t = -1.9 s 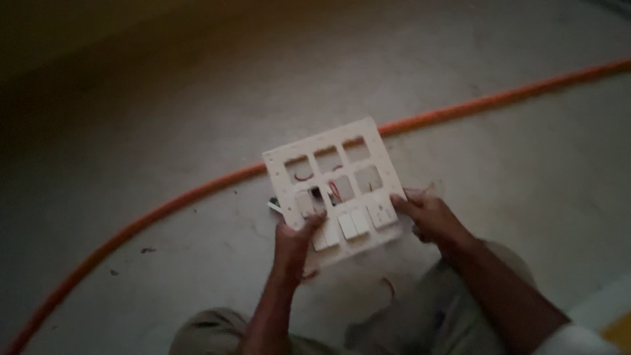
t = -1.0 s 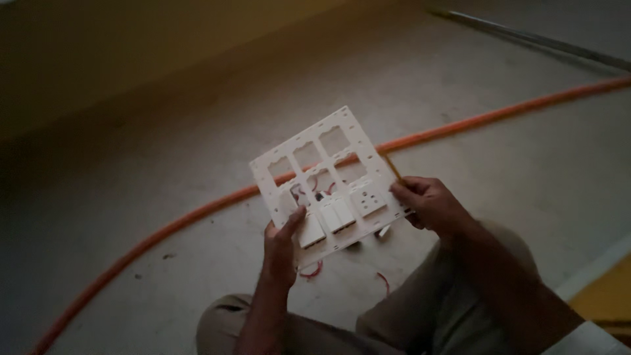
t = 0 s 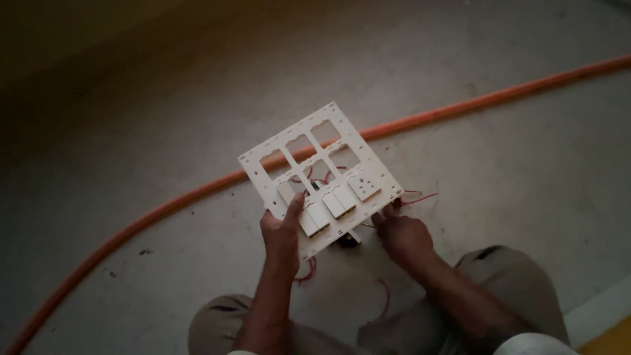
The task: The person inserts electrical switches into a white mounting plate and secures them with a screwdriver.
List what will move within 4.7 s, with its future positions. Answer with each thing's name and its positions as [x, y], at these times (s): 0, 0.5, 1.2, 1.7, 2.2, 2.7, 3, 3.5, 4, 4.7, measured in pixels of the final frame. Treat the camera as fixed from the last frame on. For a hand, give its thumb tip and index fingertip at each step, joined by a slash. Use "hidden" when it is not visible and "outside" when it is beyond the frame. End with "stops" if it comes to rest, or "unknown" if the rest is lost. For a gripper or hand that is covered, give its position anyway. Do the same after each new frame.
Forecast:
white mounting plate: [320, 180] [318, 186] [358, 203] [367, 210] [367, 211] [356, 201] [354, 198] [363, 187] [269, 227] [273, 229]
yellow screwdriver: [378, 229] [378, 214] [379, 187] [369, 191] [370, 192] [388, 195] [389, 189] [445, 172] [429, 183] [407, 199]
white and black switch: [387, 230] [391, 233] [354, 205] [356, 208] [358, 211] [371, 199] [374, 196] [434, 172] [339, 290] [397, 194]
left hand: [300, 196]/[298, 190] [304, 200]/[299, 193] [320, 199]/[329, 192] [330, 204]/[338, 198] [329, 207]/[341, 202] [316, 199]/[332, 200] [317, 197]/[331, 198] [326, 203]/[325, 196] [306, 204]/[322, 196] [297, 199]/[336, 188]
right hand: [384, 231]/[383, 223] [391, 219]/[387, 238] [361, 211]/[364, 207] [353, 217]/[364, 211] [360, 213]/[368, 210] [384, 194]/[370, 183] [374, 212]/[365, 188] [436, 170]/[420, 189] [341, 312]/[331, 284] [388, 197]/[392, 205]

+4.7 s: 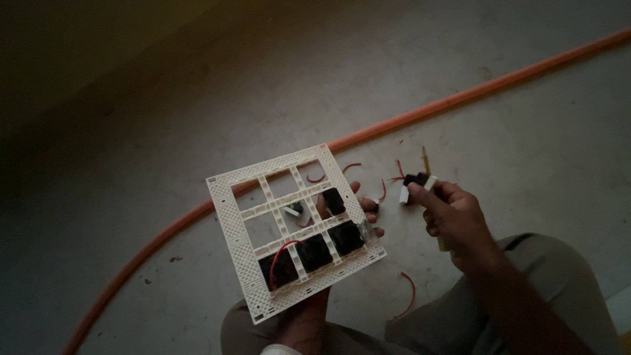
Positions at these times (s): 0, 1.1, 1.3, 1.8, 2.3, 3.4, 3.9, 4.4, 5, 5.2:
white mounting plate: [294, 229] [374, 193] [359, 198] [382, 211] [383, 212] [379, 210] [384, 215] stops
yellow screwdriver: [432, 189] [479, 167] [484, 151] [380, 196] [378, 198] [376, 202] [380, 198] [375, 205] stops
white and black switch: [421, 184] [459, 169] [465, 156] [369, 213] [369, 214] [366, 214] [366, 226] stops
left hand: [317, 197]/[356, 183] [333, 197]/[340, 189] [331, 193]/[336, 190] [343, 195]/[355, 208] [345, 196]/[359, 204] [352, 201]/[358, 204] [363, 213]/[363, 208] [360, 214]/[358, 208] [354, 210]/[359, 214] [358, 212]/[359, 213]
right hand: [412, 189]/[416, 197] [451, 171]/[455, 175] [449, 164]/[468, 161] [362, 227]/[381, 213] [358, 224]/[379, 217] [366, 219]/[373, 213] [370, 216]/[375, 221] [369, 233]/[368, 222] [369, 219]/[372, 223] [369, 219]/[372, 222]

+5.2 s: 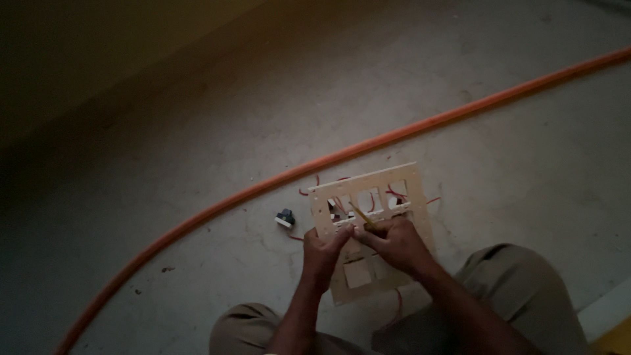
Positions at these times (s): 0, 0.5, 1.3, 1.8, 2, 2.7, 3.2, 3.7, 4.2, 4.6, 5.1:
white mounting plate: [373, 234] [373, 236] [291, 202] [311, 203] [319, 201] [344, 217] [356, 218] [359, 221] [361, 224] [362, 222] [368, 225]
yellow screwdriver: [366, 219] [366, 223] [381, 234] [392, 243] [413, 238] [397, 209] [378, 207] [371, 214] [370, 217] [377, 211] [385, 209]
white and black switch: [354, 245] [354, 246] [282, 220] [299, 215] [307, 214] [334, 226] [343, 228] [345, 234] [347, 236] [348, 234] [351, 240]
white and black switch: hidden hidden [349, 253] [389, 260] [402, 260] [384, 205] [361, 218] [362, 221] [364, 225] [364, 223] [368, 231]
left hand: [348, 228]/[350, 229] [356, 231]/[352, 228] [266, 212]/[265, 211] [286, 207]/[281, 205] [294, 205]/[289, 204] [326, 216]/[319, 209] [337, 219]/[332, 221] [338, 219]/[336, 217] [344, 222]/[343, 221] [343, 220]/[342, 219] [348, 225]/[347, 221]
right hand: [359, 234]/[362, 237] [356, 249]/[357, 241] [363, 275]/[358, 250] [387, 268]/[394, 257] [406, 257]/[402, 255] [389, 212]/[383, 219] [367, 229]/[376, 221] [359, 236]/[375, 230] [361, 236]/[375, 233] [364, 232]/[377, 220] [366, 228]/[381, 228]

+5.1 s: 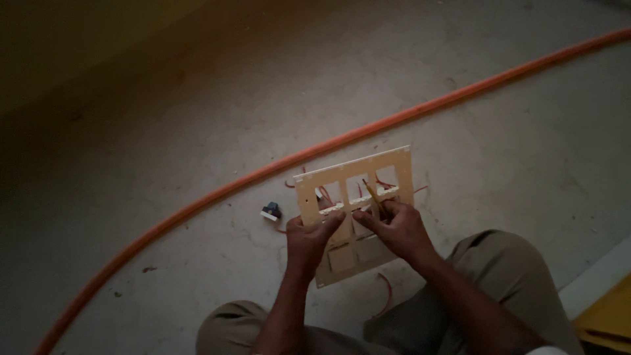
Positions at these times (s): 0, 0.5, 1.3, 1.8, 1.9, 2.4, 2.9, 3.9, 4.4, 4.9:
white mounting plate: [359, 216] [361, 219] [359, 220] [360, 222] [361, 221] [357, 220] [359, 222] [274, 195] [281, 196] [278, 199]
yellow screwdriver: [376, 200] [375, 206] [374, 203] [377, 204] [374, 203] [372, 212] [373, 207] [361, 226] [356, 235] [351, 244]
white and black switch: [342, 231] [344, 235] [343, 234] [345, 236] [345, 234] [343, 232] [344, 235] [267, 212] [276, 210] [274, 213]
white and black switch: [359, 222] [361, 226] [360, 224] [360, 226] [361, 227] [358, 222] [361, 225] [274, 194] [282, 194] [280, 195]
white and black switch: hidden hidden hidden hidden hidden hidden hidden [343, 215] [354, 262] [354, 258]
left hand: [340, 216]/[338, 212] [343, 219]/[340, 214] [344, 219]/[340, 213] [344, 219]/[340, 214] [345, 218]/[342, 213] [343, 216]/[338, 213] [345, 219]/[341, 217] [257, 204]/[249, 202] [264, 201]/[259, 199] [263, 203]/[256, 200]
right hand: [358, 218]/[371, 219] [357, 220]/[374, 222] [356, 225]/[369, 217] [360, 218]/[368, 220] [359, 215]/[368, 219] [354, 233]/[369, 220] [358, 219]/[369, 221] [352, 241]/[346, 217] [346, 245]/[360, 235] [355, 278]/[361, 248]

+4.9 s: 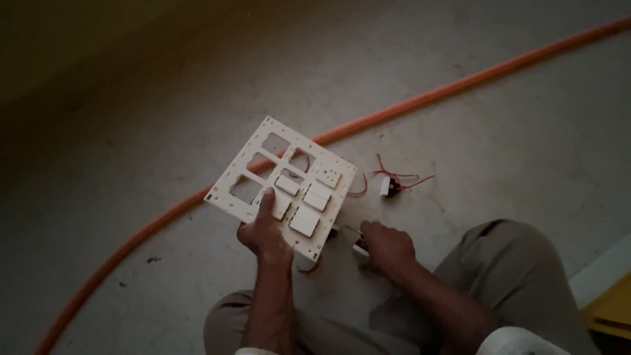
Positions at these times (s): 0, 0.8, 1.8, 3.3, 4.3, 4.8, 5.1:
white mounting plate: [285, 188] [285, 188] [314, 186] [354, 208] [355, 214] [351, 215] [353, 219]
yellow screwdriver: [359, 234] [392, 206] [431, 161] [374, 189] [369, 194] [366, 200] [366, 205]
white and black switch: [281, 202] [282, 200] [304, 201] [337, 223] stops
white and black switch: [287, 184] [288, 184] [316, 186] [354, 216] [357, 216] [353, 213] [353, 219]
white and black switch: [362, 248] [373, 230] [404, 172] [365, 211] [367, 213] [363, 211] [363, 216]
left hand: [269, 193]/[263, 190] [273, 191]/[267, 192] [294, 191]/[287, 187] [341, 210]/[335, 204] stops
right hand: [363, 268]/[369, 238] [377, 225]/[392, 214] [407, 173]/[417, 170] [358, 203]/[365, 213] [357, 204]/[370, 211] [354, 225]/[370, 216] [360, 226]/[371, 221]

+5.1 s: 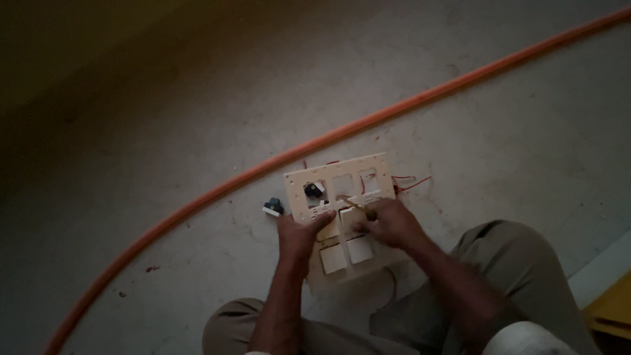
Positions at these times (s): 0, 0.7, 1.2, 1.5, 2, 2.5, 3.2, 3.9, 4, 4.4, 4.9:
white mounting plate: [347, 221] [345, 219] [341, 210] [351, 214] [347, 213] [355, 212] [283, 193] [255, 197] [261, 195] [270, 189] [274, 188]
yellow screwdriver: [360, 207] [359, 198] [411, 165] [373, 192] [375, 190] [381, 192] [412, 168] [330, 231] [330, 232] hidden hidden
white and black switch: [331, 228] [332, 228] [327, 217] [336, 226] [336, 224] [307, 217] [273, 208] [253, 213] [258, 211] [266, 208] [270, 207]
white and black switch: [347, 221] [347, 220] [343, 210] [353, 218] [352, 216] [321, 206] [283, 192] [257, 196] [263, 193] [273, 190] [278, 189]
white and black switch: [357, 218] [358, 217] [353, 206] [362, 215] [361, 213] [330, 200] [289, 184] [260, 186] [266, 183] [278, 180] [284, 179]
left hand: [333, 214]/[325, 210] [334, 214]/[328, 212] [328, 209]/[314, 207] [337, 211]/[327, 207] [336, 212]/[328, 208] [342, 217]/[335, 210] [258, 201]/[258, 203] [230, 212]/[241, 215] [234, 208]/[243, 211] [243, 202]/[250, 202] [249, 200]/[254, 201]
right hand: [354, 227]/[366, 223] [354, 203]/[366, 220] [388, 176]/[394, 195] [349, 207]/[371, 215] [348, 209]/[367, 210] [354, 210]/[364, 208] [397, 179]/[406, 179] [337, 246]/[332, 231] [344, 248]/[339, 236] [342, 253]/[334, 238] [338, 257]/[340, 243]

